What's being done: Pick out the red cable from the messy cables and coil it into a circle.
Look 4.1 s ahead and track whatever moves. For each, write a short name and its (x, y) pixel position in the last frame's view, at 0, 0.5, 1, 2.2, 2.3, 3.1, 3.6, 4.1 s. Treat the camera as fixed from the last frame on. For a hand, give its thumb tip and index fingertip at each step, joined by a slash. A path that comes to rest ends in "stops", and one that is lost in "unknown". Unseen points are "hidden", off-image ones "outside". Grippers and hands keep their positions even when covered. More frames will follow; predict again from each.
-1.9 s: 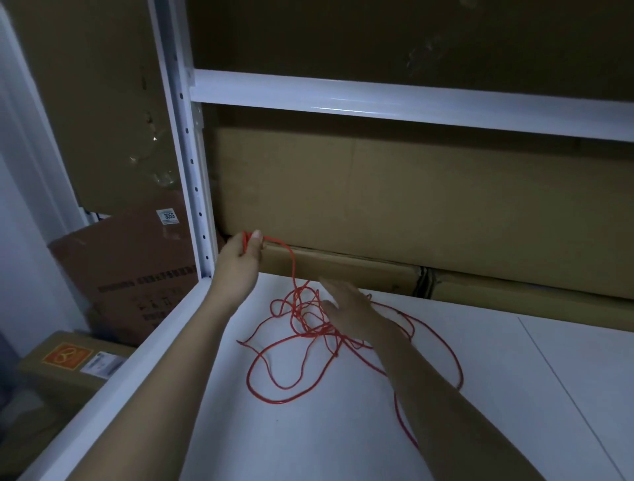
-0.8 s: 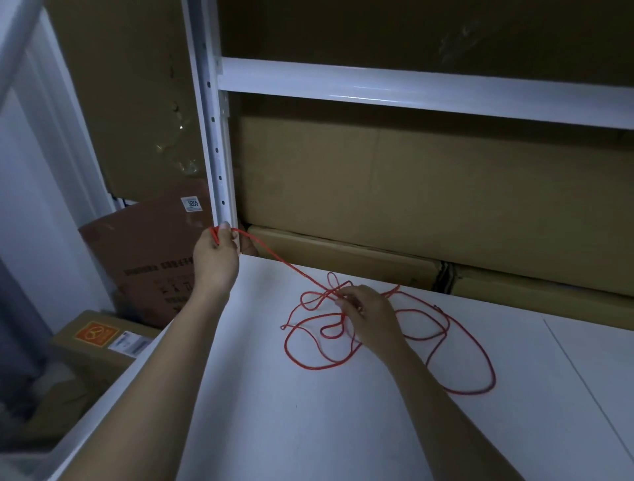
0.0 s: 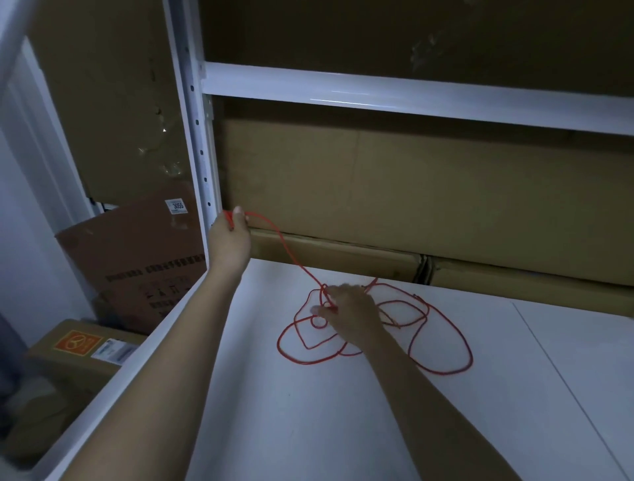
red cable: (285, 248) (271, 247) (287, 262) (298, 267) (298, 267) (290, 277) (279, 224) (289, 190)
thin tangled red wire: (322, 319) (320, 318) (320, 318) (324, 329) (323, 329) (333, 351) (356, 353) (353, 345)
thick red cable: (347, 342) (347, 342) (347, 342) (342, 359) (344, 365) (375, 377) (382, 373) (380, 370)
left hand: (236, 205)/(248, 221) (260, 221)/(255, 253) (288, 252)/(301, 281) (306, 267)/(304, 279) (305, 268)/(299, 280) (304, 284)/(281, 293) (295, 226)/(282, 252) (302, 189)/(297, 213)
right hand: (313, 306)/(324, 289) (304, 289)/(304, 247) (312, 230)/(301, 236) (328, 304)/(329, 310) (331, 299)/(330, 304) (361, 310)/(353, 278) (338, 264)/(331, 281) (322, 258)/(316, 274)

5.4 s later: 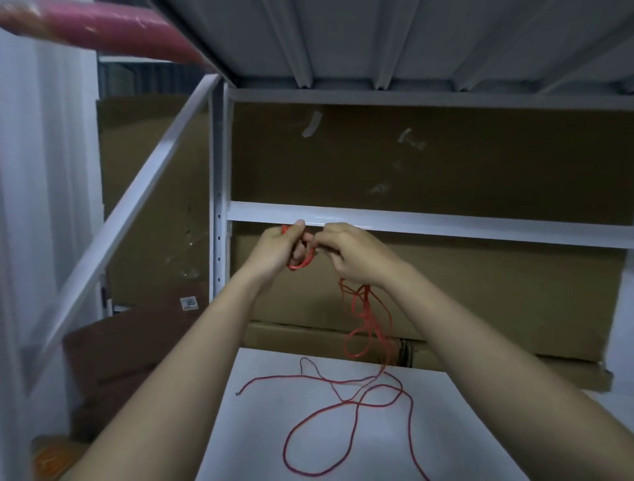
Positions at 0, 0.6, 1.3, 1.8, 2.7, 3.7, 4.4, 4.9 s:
red cable: (300, 256) (310, 286) (322, 293) (282, 300) (292, 329) (300, 351) (303, 355) (322, 354)
thin tangled red wire: (362, 332) (361, 352) (356, 365) (334, 395) (338, 399) (330, 372) (327, 391) (342, 382)
left hand: (302, 219)/(313, 244) (313, 258)/(319, 287) (308, 264)/(317, 290) (296, 305)/(288, 318) (288, 307)/(301, 314) (316, 356)/(305, 365) (317, 359)/(298, 374) (338, 357)/(320, 369)
right hand: (320, 246)/(312, 248) (317, 267)/(314, 262) (322, 290)/(319, 303) (324, 395)/(329, 397) (332, 406)/(326, 385) (358, 357)/(353, 343) (371, 368)/(374, 346) (371, 358)/(363, 354)

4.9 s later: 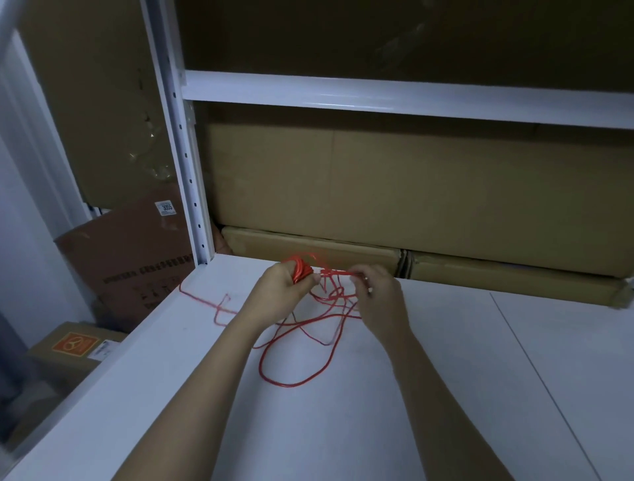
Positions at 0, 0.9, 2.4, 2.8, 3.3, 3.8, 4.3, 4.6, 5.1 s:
red cable: (301, 270) (322, 292) (323, 250) (330, 234) (309, 194) (251, 111) (246, 195) (248, 210) (277, 247)
thin tangled red wire: (325, 298) (377, 324) (342, 282) (354, 284) (352, 253) (360, 217) (383, 260) (370, 298) (356, 274)
left hand: (319, 274)/(296, 286) (335, 299)/(316, 309) (336, 251)/(321, 267) (345, 235)/(329, 248) (325, 193)/(309, 210) (275, 107)/(261, 136) (265, 191)/(253, 215) (266, 208)/(251, 232) (287, 235)/(298, 259)
right hand: (359, 275)/(351, 270) (409, 297)/(397, 301) (357, 268)/(359, 274) (383, 251)/(378, 255) (382, 243)/(394, 239) (382, 192)/(371, 187) (389, 246)/(384, 243) (383, 290)/(392, 273) (381, 251)/(373, 261)

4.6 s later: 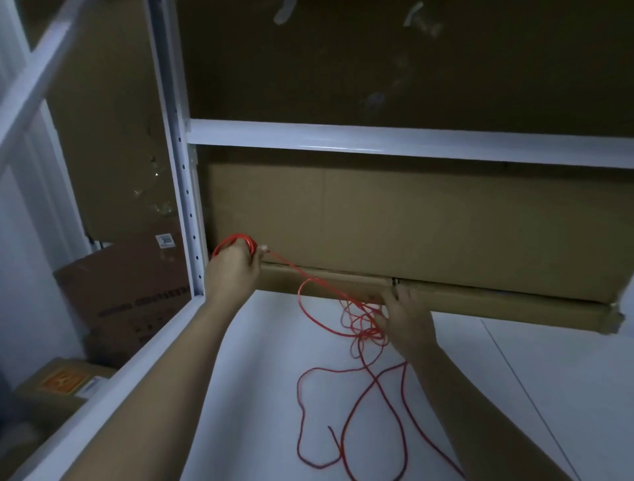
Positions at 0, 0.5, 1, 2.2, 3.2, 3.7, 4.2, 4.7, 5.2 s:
red cable: (244, 243) (270, 278) (263, 256) (249, 265) (290, 259) (310, 315) (317, 322) (284, 286) (291, 297)
thin tangled red wire: (362, 327) (347, 303) (371, 297) (386, 352) (357, 373) (358, 367) (357, 345) (322, 348) (336, 335)
left hand: (260, 241)/(246, 264) (280, 266)/(290, 289) (280, 257)/(265, 273) (265, 272)/(253, 283) (287, 237)/(296, 253) (335, 315)/(305, 339) (318, 293)/(312, 320) (304, 288)/(301, 299) (310, 303)/(300, 314)
right hand: (374, 318)/(382, 301) (369, 280)/(362, 290) (392, 283)/(393, 284) (394, 318)/(406, 306) (306, 321)/(307, 318) (343, 310)/(340, 317) (351, 290)/(347, 302) (321, 348)/(311, 327) (349, 321)/(332, 288)

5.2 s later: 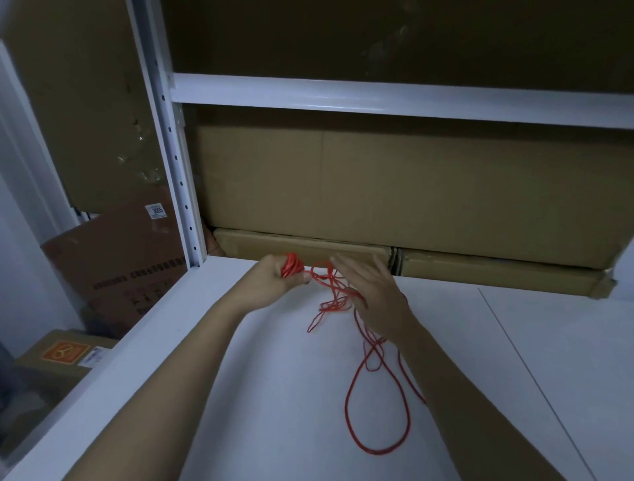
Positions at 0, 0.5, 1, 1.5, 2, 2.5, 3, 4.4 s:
red cable: (291, 266) (306, 236) (260, 241) (250, 236) (217, 231) (212, 261) (235, 243) (280, 254)
thin tangled red wire: (337, 303) (337, 314) (339, 288) (336, 288) (312, 264) (300, 305) (300, 300) (300, 300)
left hand: (310, 271)/(300, 283) (320, 240)/(303, 252) (271, 244)/(258, 258) (257, 236)/(251, 253) (226, 234)/(224, 248) (223, 261)/(221, 273) (252, 237)/(240, 259) (295, 257)/(286, 278)
right hand: (349, 288)/(332, 257) (326, 263)/(330, 261) (351, 280)/(355, 287) (359, 284)/(362, 284) (387, 257)/(376, 276) (375, 292)/(381, 306) (317, 272)/(316, 255) (304, 281)/(303, 287)

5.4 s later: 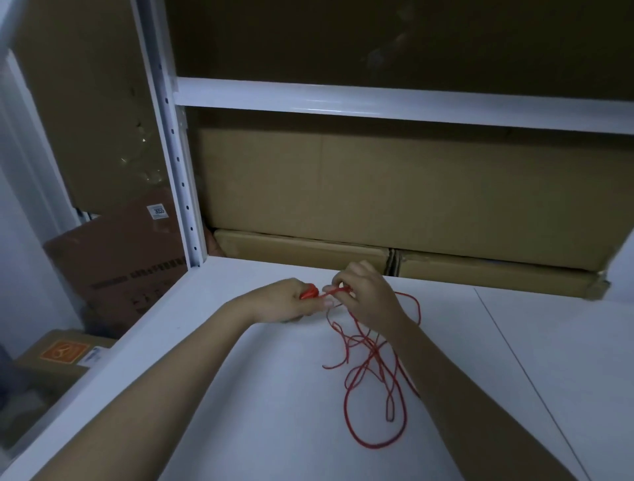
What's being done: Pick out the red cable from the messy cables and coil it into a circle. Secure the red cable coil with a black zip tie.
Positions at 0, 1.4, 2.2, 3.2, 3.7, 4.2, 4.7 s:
red cable: (310, 293) (217, 242) (237, 274) (245, 326) (364, 349) outside outside
left hand: (332, 296)/(303, 307) (233, 228)/(219, 249) (200, 227)/(223, 268) (243, 280)/(244, 330) (373, 300)/(363, 349) outside outside
right hand: (329, 285)/(337, 289) (344, 306)/(338, 288) (305, 215)/(307, 209) (277, 307)/(262, 301) (386, 343)/(378, 313) outside outside

